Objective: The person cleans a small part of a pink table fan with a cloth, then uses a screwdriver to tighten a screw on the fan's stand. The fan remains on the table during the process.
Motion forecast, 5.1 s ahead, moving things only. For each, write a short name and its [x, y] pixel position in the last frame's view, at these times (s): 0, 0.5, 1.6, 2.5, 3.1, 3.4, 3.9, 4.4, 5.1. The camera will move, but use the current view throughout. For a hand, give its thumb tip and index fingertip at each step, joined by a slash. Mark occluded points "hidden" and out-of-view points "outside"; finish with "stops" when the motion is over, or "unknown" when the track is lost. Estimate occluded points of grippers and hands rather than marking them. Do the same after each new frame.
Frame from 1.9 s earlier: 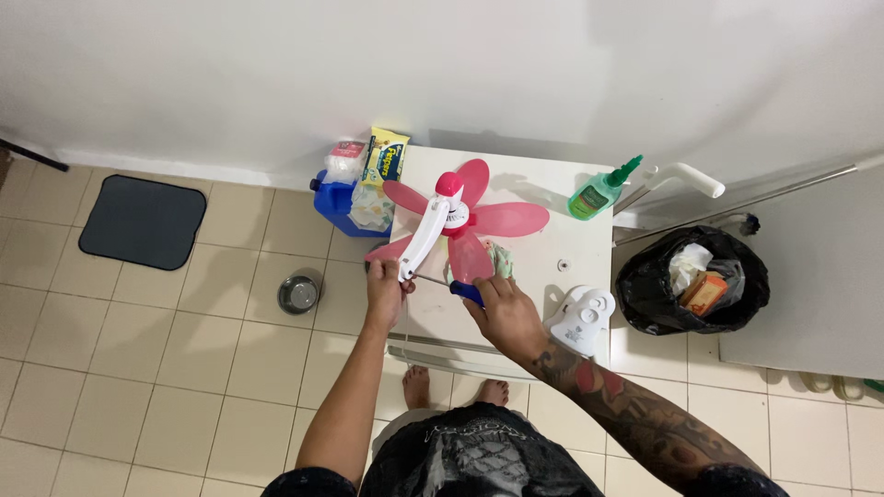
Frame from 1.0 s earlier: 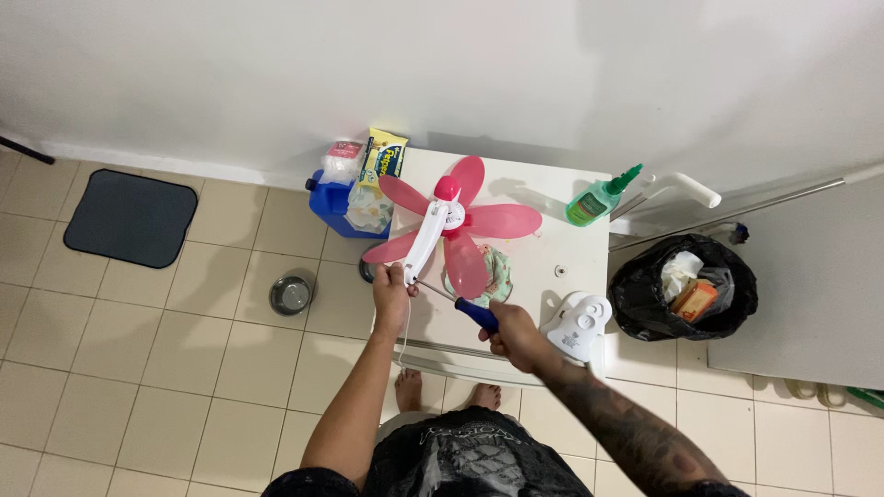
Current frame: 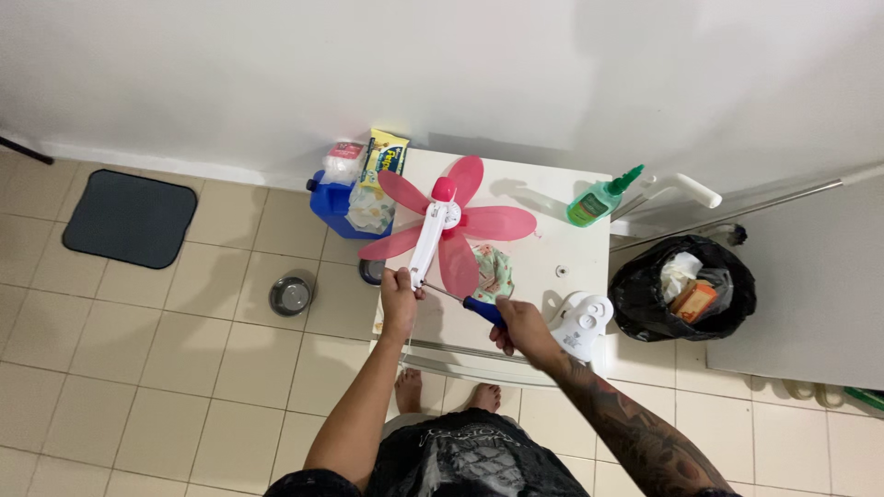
left hand: [403, 267]/[406, 276] [406, 268]/[407, 279] [410, 277]/[411, 285] [413, 280]/[416, 289] [409, 282]/[415, 290] [409, 285]/[413, 290] [421, 286]/[416, 289] [407, 282]/[411, 289] [412, 287]/[414, 289]
right hand: [499, 304]/[491, 318] [497, 317]/[506, 302] [504, 308]/[510, 298] stops

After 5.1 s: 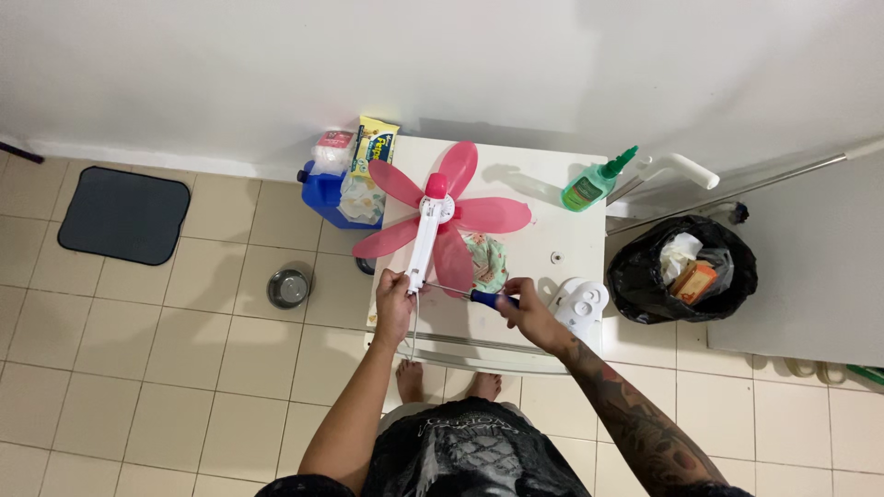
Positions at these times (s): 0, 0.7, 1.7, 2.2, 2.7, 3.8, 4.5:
pink-bladed fan with white arm: [435, 213] [433, 214] [434, 210] [433, 211] [425, 210] [427, 207] [413, 205]
blue-handled screwdriver: [477, 295] [474, 290] [457, 305] [459, 298] [455, 303] [457, 281] [466, 290]
left hand: [406, 276]/[407, 279] [406, 278]/[407, 278] [393, 258]/[395, 264] [396, 262]/[397, 268] [389, 263]/[389, 269] [389, 258]/[391, 263] [406, 270]/[395, 267]
right hand: [500, 296]/[507, 286] [495, 294]/[505, 277] [472, 303]/[464, 322] [473, 320]/[479, 299] [474, 296]/[469, 312] [477, 297]/[485, 274] [486, 301]/[490, 290]

